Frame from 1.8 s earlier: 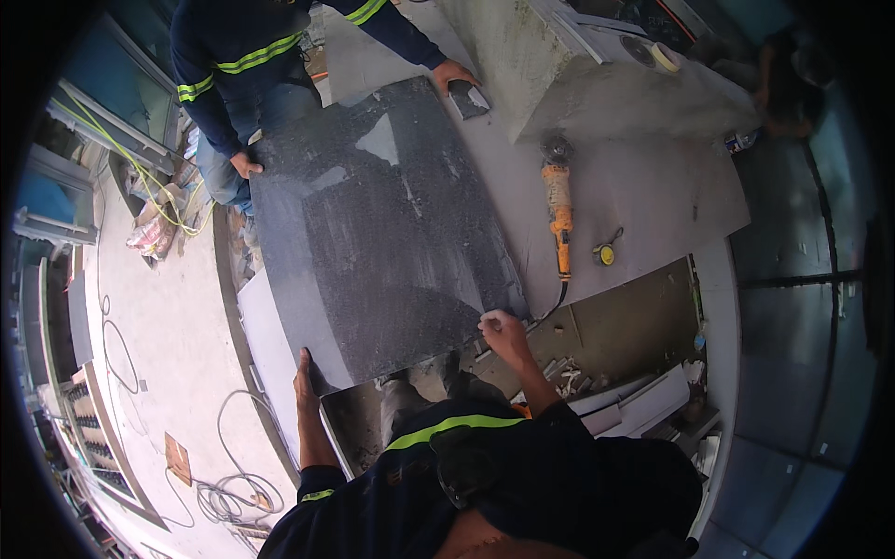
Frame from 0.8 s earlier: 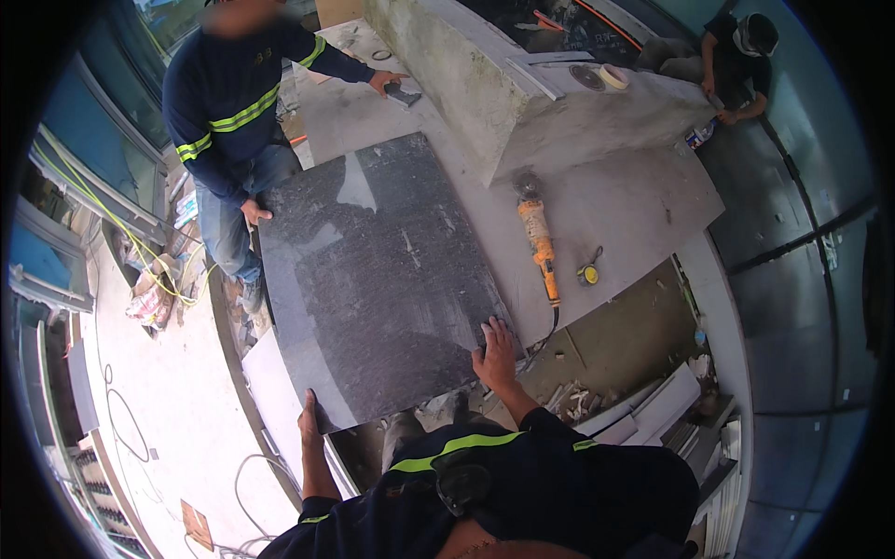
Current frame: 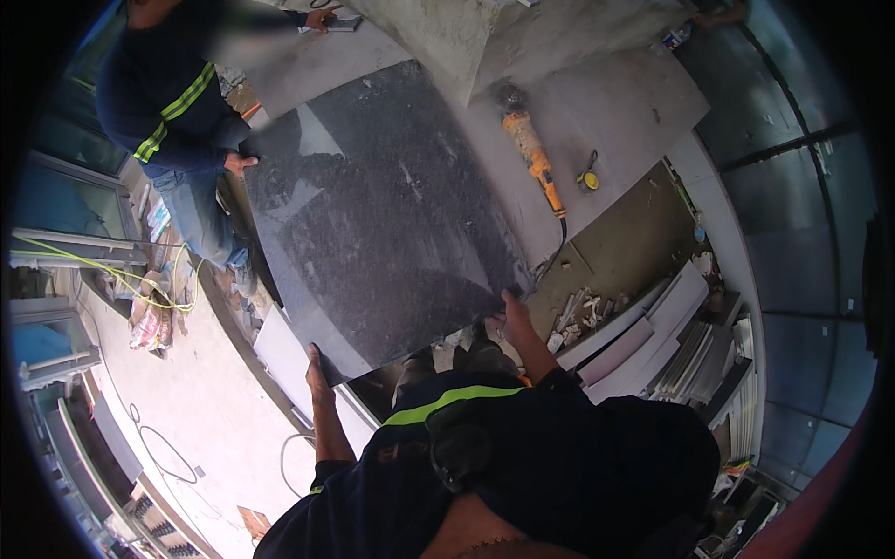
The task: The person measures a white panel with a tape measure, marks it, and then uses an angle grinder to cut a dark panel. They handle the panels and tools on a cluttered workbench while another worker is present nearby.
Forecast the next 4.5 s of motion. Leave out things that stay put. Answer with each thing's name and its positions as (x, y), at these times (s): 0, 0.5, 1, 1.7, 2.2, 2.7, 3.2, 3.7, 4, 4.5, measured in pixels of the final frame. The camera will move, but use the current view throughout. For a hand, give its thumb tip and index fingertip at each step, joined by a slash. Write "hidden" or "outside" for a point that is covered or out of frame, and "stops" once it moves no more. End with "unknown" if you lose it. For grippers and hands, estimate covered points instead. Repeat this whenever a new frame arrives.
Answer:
large dark stone panel: (378, 224) (380, 223) (384, 226) (389, 224) (403, 219) stops
orange tape measure: (524, 394) (524, 394) (524, 394) (524, 394) (524, 394) (548, 396) (569, 397) (590, 397) (496, 392) (409, 379)
left hand: (311, 348)/(321, 345) (323, 355)/(337, 353) (326, 346)/(337, 345) (335, 359)/(355, 349) (312, 356)/(319, 356) (396, 330)/(392, 323) (516, 371)/(515, 364) (580, 404)/(576, 368) (497, 398)/(498, 365) (420, 378)/(420, 362)
right hand: (504, 289)/(502, 296) (515, 286)/(512, 296) (500, 295)/(491, 303) (522, 290)/(512, 308) (514, 357)/(514, 363) (524, 366)/(529, 360) (571, 423)/(568, 427) (588, 373)/(583, 356) (503, 378)/(496, 364) (505, 343)/(498, 341)

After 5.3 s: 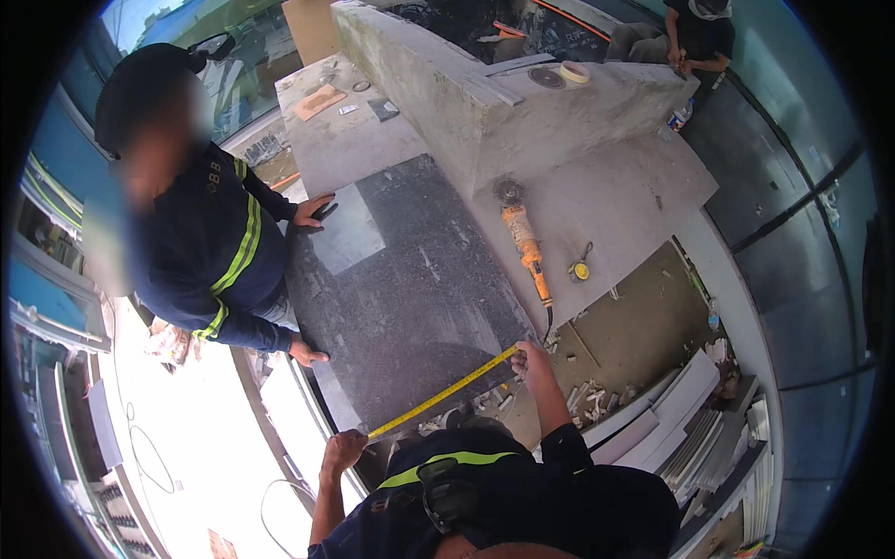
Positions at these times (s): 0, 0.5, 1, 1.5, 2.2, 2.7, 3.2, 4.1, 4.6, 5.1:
orange tape measure: (358, 440) (377, 448) (384, 398) (440, 413) (472, 458) (555, 476) (563, 492) (536, 487) (550, 550) outside
left hand: (363, 439)/(360, 440) (383, 449)/(381, 450) (399, 398)/(393, 399) (464, 416)/(459, 413) (505, 474)/(494, 470) (559, 474)/(548, 471) (564, 493)/(557, 487) (531, 488)/(527, 477) (548, 548)/(541, 541) outside
right hand: (517, 343)/(514, 347) (504, 336)/(503, 341) (563, 402)/(556, 406) (488, 540)/(482, 537) (506, 541)/(501, 536) outside (415, 495)/(413, 492) (405, 505)/(407, 502) (425, 526)/(421, 520) outside

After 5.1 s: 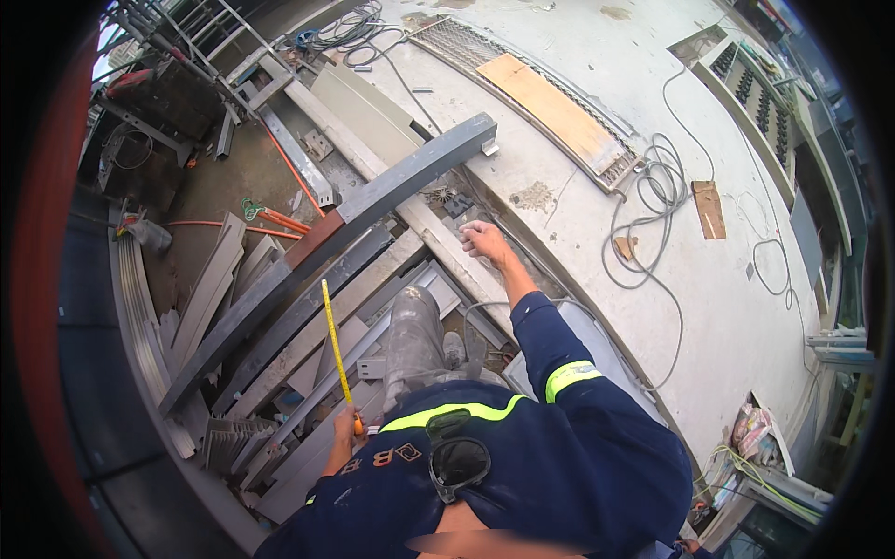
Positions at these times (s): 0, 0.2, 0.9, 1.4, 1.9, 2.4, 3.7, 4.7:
orange tape measure: (357, 423) (354, 351) (419, 68) (407, 34) outside outside outside (633, 58)
thin pointed metal strip: hidden hidden (379, 24) (379, 24) (379, 24) (379, 24) (361, 29) (642, 68)
left hand: (350, 401)/(359, 408) (353, 331)/(361, 340) (416, 74)/(424, 84) (395, 42)/(404, 47) outside outside (434, 11)/(432, 11) (638, 88)/(631, 89)
right hand: (466, 232)/(460, 230) (463, 136)/(457, 139) (588, 161)/(586, 165) outside (444, 12)/(448, 15) (391, 27)/(394, 30) (360, 20)/(362, 23) (661, 88)/(638, 78)

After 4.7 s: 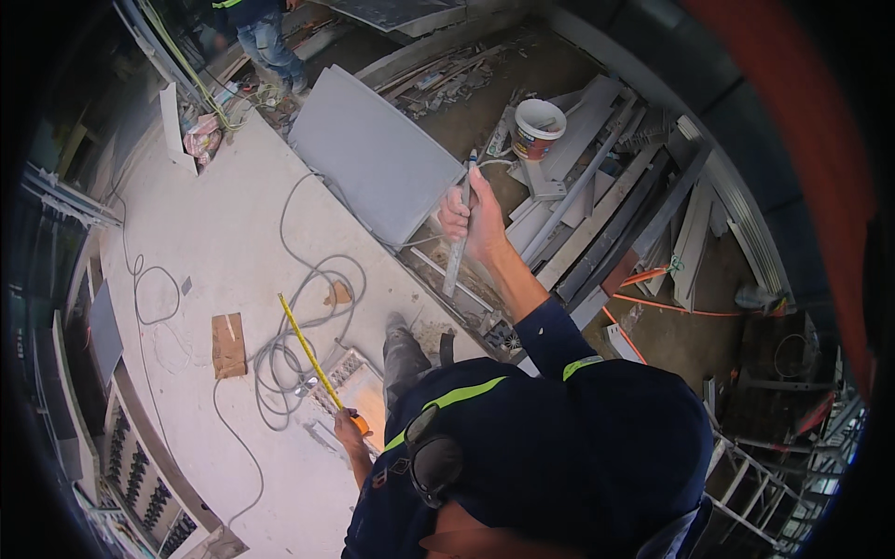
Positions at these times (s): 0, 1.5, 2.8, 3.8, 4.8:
orange tape measure: (358, 425) (442, 135) (495, 6) outside outside
orange angle grinder: hidden hidden outside outside (418, 9)
thin pointed metal strip: (459, 235) hidden hidden (488, 0) (467, 4)
left hand: (343, 406)/(352, 407) (435, 128)/(440, 138) (470, 4)/(466, 5) outside (434, 27)/(434, 30)
right hand: (476, 170)/(472, 214) (589, 201)/(582, 206) (496, 12)/(498, 17) outside (414, 15)/(417, 20)

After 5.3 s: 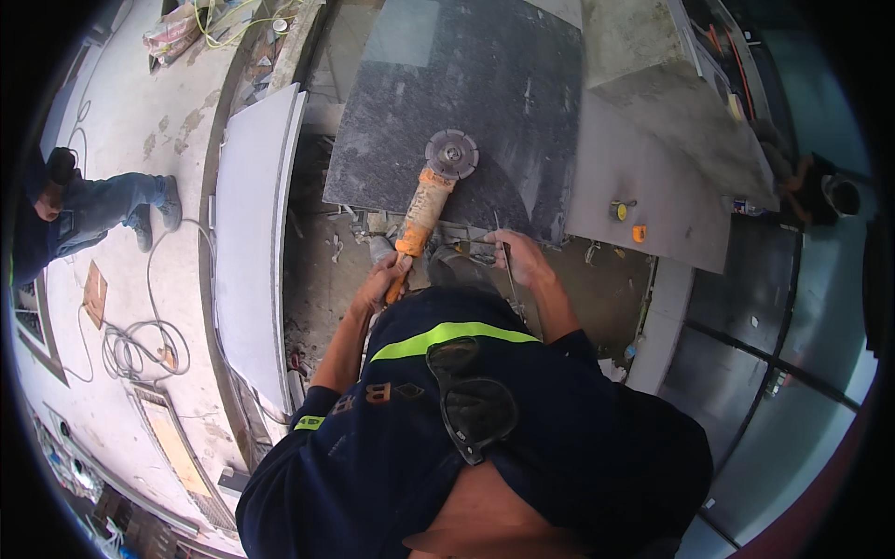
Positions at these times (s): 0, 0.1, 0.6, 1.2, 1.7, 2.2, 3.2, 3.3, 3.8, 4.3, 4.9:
thin pointed metal strip: (508, 263) (514, 259) (532, 193) (519, 178) (513, 174) stops
left hand: (409, 259)/(412, 262) (412, 259)/(414, 263) (418, 260)/(422, 264) (427, 262)/(430, 267) stops
right hand: (500, 221)/(486, 234) (503, 221)/(490, 228) (516, 180)/(509, 168) (492, 174)/(496, 167) (486, 176)/(491, 167) stops

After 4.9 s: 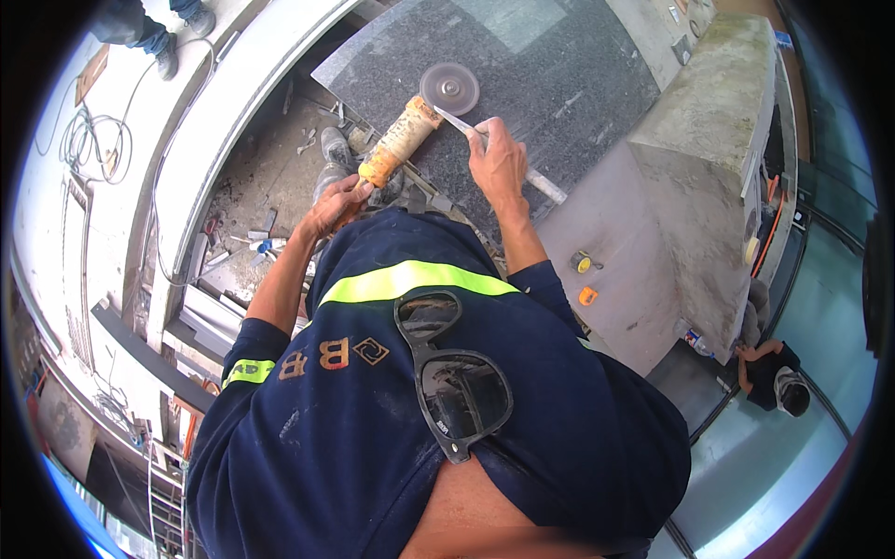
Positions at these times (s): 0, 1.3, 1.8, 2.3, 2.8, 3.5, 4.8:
thin pointed metal strip: (499, 154) (464, 170) (463, 169) (459, 167) (458, 167) (454, 162) (461, 166)
right hand: (470, 135)/(483, 131) (460, 151)/(451, 163) (455, 146)/(450, 159) stops

